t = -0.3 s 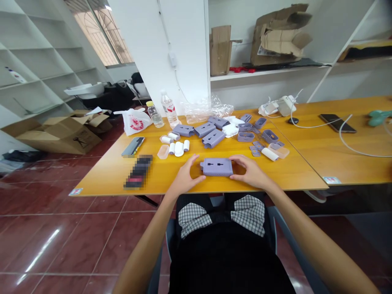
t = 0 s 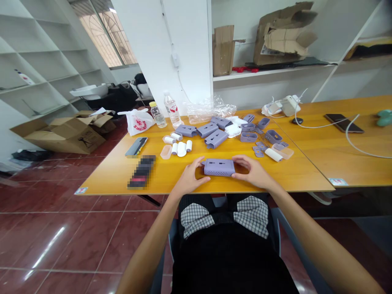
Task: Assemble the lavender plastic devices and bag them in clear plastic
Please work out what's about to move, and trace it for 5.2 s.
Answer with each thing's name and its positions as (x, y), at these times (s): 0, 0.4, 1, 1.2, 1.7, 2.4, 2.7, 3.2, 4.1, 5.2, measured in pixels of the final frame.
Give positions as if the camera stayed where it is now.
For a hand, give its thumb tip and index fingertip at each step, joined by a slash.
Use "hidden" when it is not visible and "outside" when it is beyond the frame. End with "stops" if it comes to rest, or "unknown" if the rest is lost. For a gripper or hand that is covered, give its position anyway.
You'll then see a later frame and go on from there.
lavender plastic device body: (219, 167) (218, 167) (220, 172) (223, 170) (225, 169) (225, 167) (224, 167) (229, 164) (231, 166) (232, 171)
white roller: (189, 146) (189, 146) (189, 146) (189, 146) (189, 146) (189, 146) (189, 146) (189, 146) (192, 145) (211, 171)
left hand: (209, 178)/(205, 158) (210, 178)/(205, 157) (214, 183)/(207, 157) (215, 179)/(206, 155) (217, 179)/(216, 164) (227, 180)/(222, 163) (222, 173)/(209, 153) (218, 175)/(210, 155) (189, 153)/(195, 140) (211, 180)/(215, 166)
right hand: (230, 176)/(231, 160) (234, 173)/(229, 163) (224, 181)/(218, 163) (225, 179)/(221, 160) (224, 174)/(227, 165) (223, 174)/(222, 153) (222, 176)/(224, 154) (229, 171)/(226, 155) (232, 175)/(229, 156) (232, 181)/(227, 161)

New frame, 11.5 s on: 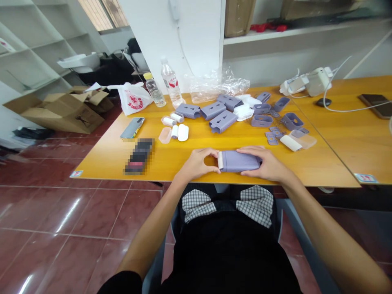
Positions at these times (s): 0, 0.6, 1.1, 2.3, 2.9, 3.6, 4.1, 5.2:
lavender plastic device body: (239, 162) (242, 163) (244, 163) (246, 164) (248, 165) (246, 164) (243, 158) (240, 153)
white roller: (220, 161) (221, 164) (224, 164) (226, 163) (227, 164) (226, 163) (222, 158) (222, 149)
left hand: (221, 173)/(217, 159) (221, 171)/(230, 160) (223, 168)/(228, 161) (224, 168)/(231, 161) (225, 167)/(230, 159) (225, 168)/(231, 158) (219, 164)/(225, 147) (212, 154)/(213, 148)
right hand: (240, 173)/(236, 153) (241, 172)/(236, 153) (244, 169)/(237, 154) (246, 169)/(239, 156) (248, 166)/(241, 157) (246, 165)/(239, 157) (243, 170)/(239, 151) (240, 163)/(238, 146)

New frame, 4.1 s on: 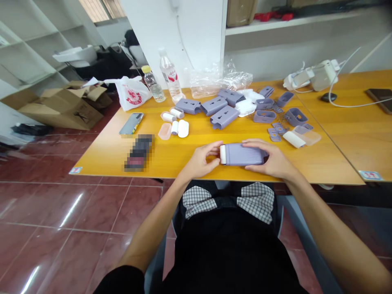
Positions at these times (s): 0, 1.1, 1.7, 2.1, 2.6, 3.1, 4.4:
lavender plastic device body: (244, 154) (241, 149) (241, 147) (238, 144) stops
white roller: (223, 154) (223, 145) (222, 144) stops
left hand: (220, 160)/(226, 143) (212, 150)/(213, 144) (177, 140)/(171, 130) (192, 147)/(193, 139) (208, 157)/(206, 143) (208, 157)/(206, 144) (173, 139)/(167, 131)
right hand: (244, 166)/(240, 147) (241, 159)/(240, 142) (242, 157)/(241, 139) (242, 158)/(251, 128) (257, 158)/(258, 141) (258, 157)/(261, 144) (250, 155)/(252, 134)

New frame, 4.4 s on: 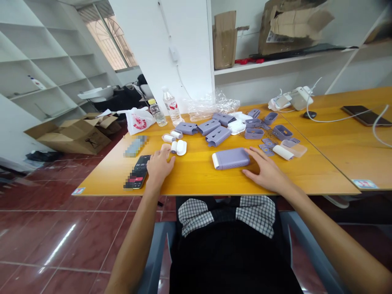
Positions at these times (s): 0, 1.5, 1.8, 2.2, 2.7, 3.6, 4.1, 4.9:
clear plastic cap: (165, 149) (210, 163) (211, 163) (212, 162) (212, 162) (212, 165) (213, 167) (209, 162)
left hand: (173, 157)/(167, 151) (212, 171)/(211, 159) (212, 173)/(211, 157) (212, 172)/(210, 156) (213, 173)/(210, 154) (216, 178)/(211, 153) (217, 176)/(214, 156) (208, 168)/(210, 157)
right hand: (244, 169)/(243, 149) (234, 167)/(232, 150) (234, 169)/(232, 152) (234, 168)/(232, 152) (233, 170)/(232, 153) (233, 173)/(232, 156) (237, 162)/(237, 153) (239, 164)/(237, 152)

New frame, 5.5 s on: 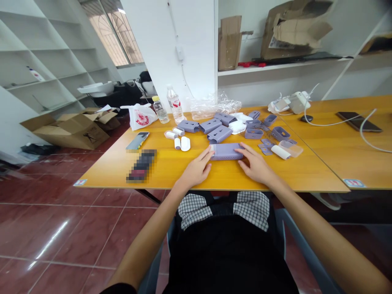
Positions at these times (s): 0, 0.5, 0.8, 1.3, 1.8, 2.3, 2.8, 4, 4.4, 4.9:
lavender plastic device body: (227, 152) (226, 150) (226, 150) (226, 150) (226, 150) (226, 150) (226, 150) (230, 150) (224, 148) (221, 146)
small flat lavender piece: (266, 152) (266, 152) (266, 152) (266, 152) (266, 152) (266, 152) (264, 149) (248, 155) (249, 153) (251, 152)
left hand: (210, 165)/(216, 151) (204, 163)/(204, 154) (205, 164)/(205, 154) (204, 163)/(204, 154) (204, 163)/(204, 154) (205, 164)/(204, 153) (205, 164)/(205, 154) (212, 171)/(218, 157) (211, 168)/(214, 160) (210, 151)/(210, 143)
right hand: (240, 161)/(234, 151) (239, 166)/(242, 152) (240, 165)/(242, 152) (240, 165)/(245, 154) (240, 165)/(245, 154) (240, 165)/(245, 154) (248, 161)/(253, 152) (252, 161)/(247, 162) (251, 161)/(248, 160) (250, 160)/(250, 153)

